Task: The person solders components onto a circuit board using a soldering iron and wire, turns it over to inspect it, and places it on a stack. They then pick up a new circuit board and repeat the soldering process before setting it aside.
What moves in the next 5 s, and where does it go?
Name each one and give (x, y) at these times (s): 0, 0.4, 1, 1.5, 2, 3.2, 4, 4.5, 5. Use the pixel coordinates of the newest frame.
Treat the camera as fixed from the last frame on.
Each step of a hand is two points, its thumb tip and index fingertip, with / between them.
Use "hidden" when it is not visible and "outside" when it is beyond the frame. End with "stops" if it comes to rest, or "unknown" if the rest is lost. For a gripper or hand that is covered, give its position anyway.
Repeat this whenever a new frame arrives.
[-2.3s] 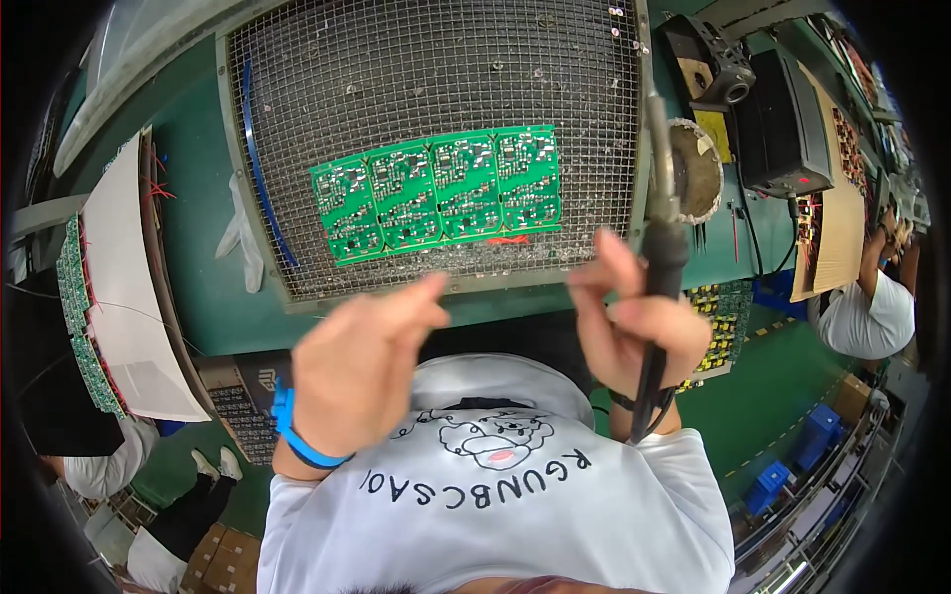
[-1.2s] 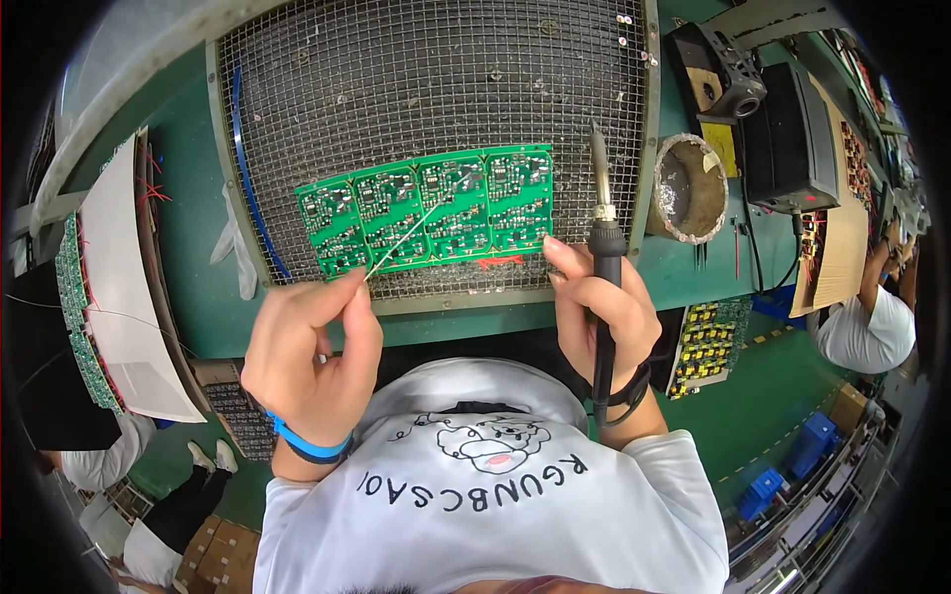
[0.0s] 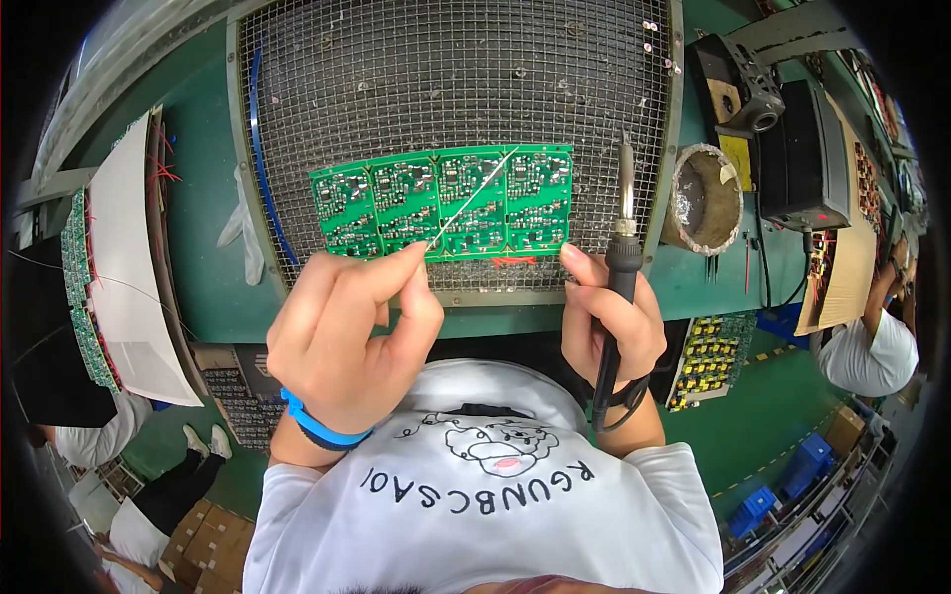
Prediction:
green circuit board panel: (442, 203) (442, 205) (442, 205) (452, 205) (455, 204) (470, 200) (476, 200) (478, 197) (488, 197)
black-handled soldering iron: (624, 262) (625, 262) (627, 263) (633, 262) (636, 264) (642, 262) stops
thin silver solder wire: (467, 202) (467, 214) (451, 248) (426, 218) hidden (367, 229) (382, 231) (347, 245) (304, 250)
left hand: (404, 268)/(412, 249) (405, 277)/(413, 259) (381, 301)/(389, 285) (358, 280)/(358, 266) unknown

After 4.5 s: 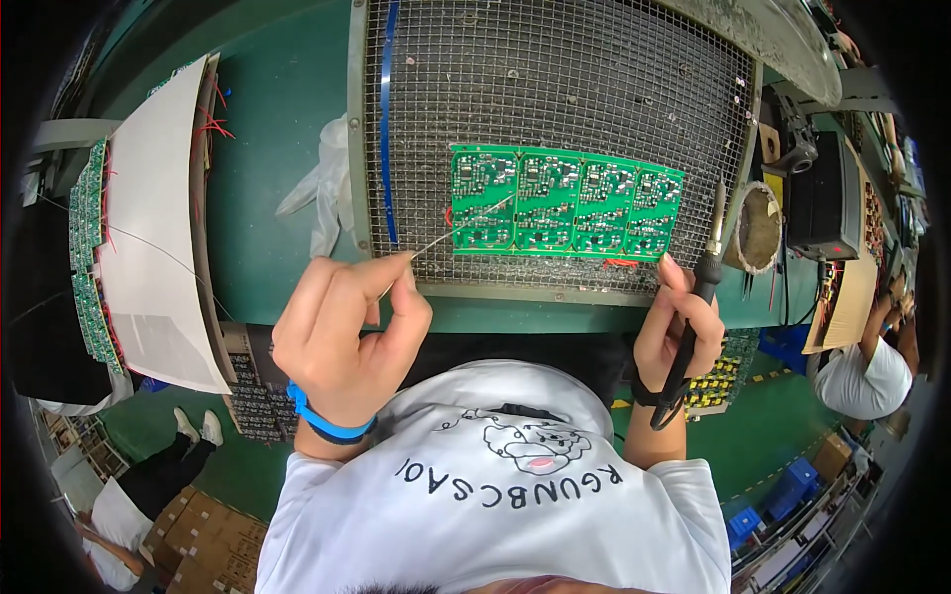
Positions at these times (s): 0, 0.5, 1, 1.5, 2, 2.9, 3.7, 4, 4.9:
black-handled soldering iron: (709, 275) (711, 275) (713, 277) (715, 269) (619, 279) (602, 272) (706, 242) (614, 291) (610, 273)
thin silver solder wire: (458, 229) (403, 228) (436, 224) (425, 219) (428, 218) (407, 206) (417, 225) (433, 212) (435, 214)
left hand: (390, 278)/(392, 262) (347, 279)/(345, 263) (371, 268)/(372, 258) (364, 267)/(365, 254) (365, 262)/(367, 254) (351, 262)/(349, 248) (360, 273)/(359, 257) (374, 264)/(374, 247) (375, 264)/(376, 247)
right hand: (662, 282)/(679, 290) (668, 291)/(680, 293) (670, 291)/(682, 293) (673, 304)/(696, 282) (641, 301)/(631, 260) (625, 289)/(620, 257) (641, 264)/(692, 254) (600, 314)/(628, 282) (599, 295)/(618, 263)

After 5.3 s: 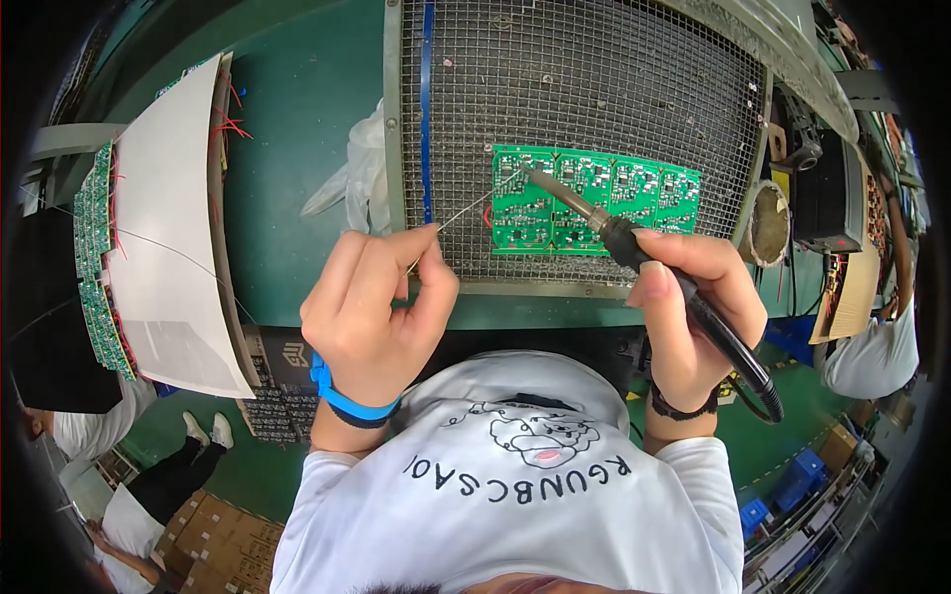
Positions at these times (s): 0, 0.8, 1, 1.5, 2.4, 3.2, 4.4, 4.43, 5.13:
green circuit board panel: (602, 202) (602, 202) (602, 202) (602, 202) (602, 202) (602, 202) (602, 211) (603, 213) (624, 270)
black-handled soldering iron: (632, 251) (631, 268) (629, 264) (633, 259) (652, 263) (783, 289) (724, 235) (728, 237) (755, 272)
thin silver solder wire: (477, 202) (473, 209) (475, 208) (479, 208) (466, 212) (430, 218) (473, 157) (474, 160) (490, 214)
right hand: (630, 273)/(647, 240) (625, 287)/(641, 262) (623, 285)/(640, 260) (638, 277)/(642, 254) (652, 281)/(664, 257) (782, 309)/(783, 293) (665, 264)/(702, 249) (668, 268)/(708, 253) (689, 319)/(747, 307)

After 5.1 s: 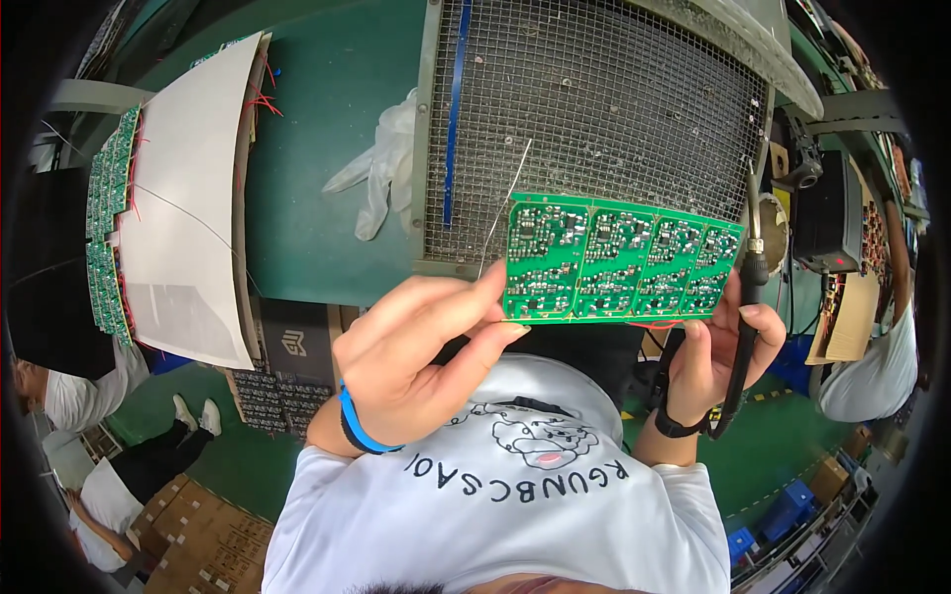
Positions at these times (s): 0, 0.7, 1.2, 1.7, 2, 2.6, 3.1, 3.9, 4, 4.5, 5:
green circuit board panel: (629, 261) (630, 272) (631, 279) (631, 290) (635, 301) (636, 321) (617, 317) (774, 18) stops
black-handled soldering iron: (753, 275) (760, 287) (764, 296) (764, 309) (767, 322) (767, 352) (766, 359) (865, 121) (836, 83) (847, 203) (842, 303)
thin silver solder wire: (508, 196) (509, 205) (513, 219) (517, 234) (526, 245) (528, 272) (513, 261) (324, 98) (231, 21) hidden hidden
left hand: (502, 324)/(501, 266) (505, 332)/(505, 276) (509, 346)/(511, 289) (510, 360)/(513, 306) (513, 369)/(519, 321) (510, 390)/(517, 354) (494, 376)/(497, 339) (388, 245)/(336, 152) (370, 168)/(273, 55) outside outside
right hand: (689, 320)/(745, 308) (694, 332)/(751, 318) (696, 341)/(753, 327) (695, 356)/(755, 339) (695, 368)/(755, 352) (691, 395)/(753, 381) (685, 408)/(753, 386) (851, 95)/(848, 63) (810, 53)/(814, 33) (841, 198)/(839, 164) (829, 325)/(842, 297)

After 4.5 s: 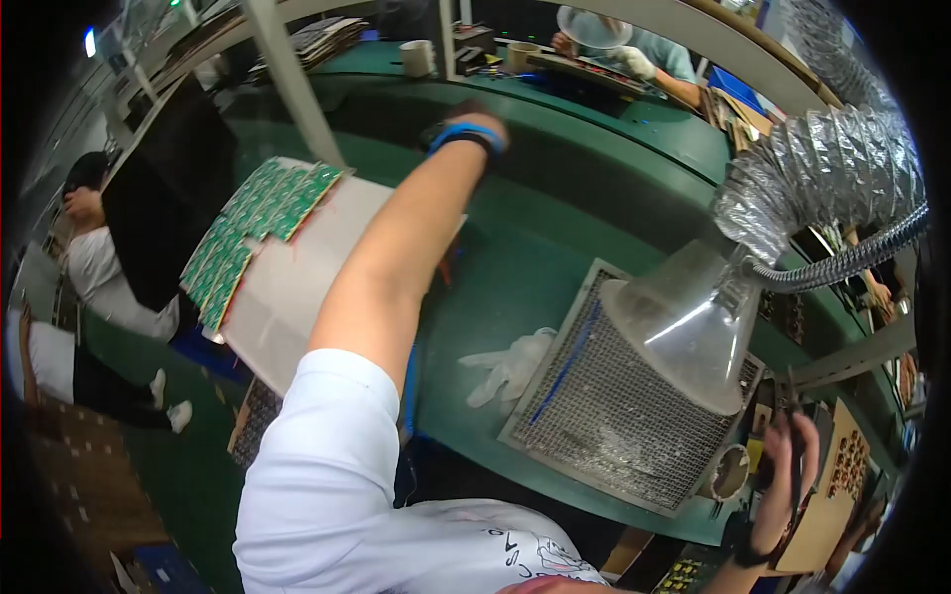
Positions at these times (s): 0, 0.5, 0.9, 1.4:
black-handled soldering iron: (792, 438) (784, 509) (784, 490) (752, 475)
green circuit board panel with yellow components: (442, 137) (449, 124) (482, 67) (514, 371)
left hand: (485, 136)/(473, 118) (449, 149)/(424, 132) (503, 85)/(492, 97) (574, 381)/(550, 287)
right hand: (786, 435)/(794, 411) (768, 526)/(786, 505) (767, 510)/(785, 486) (713, 501)/(729, 473)

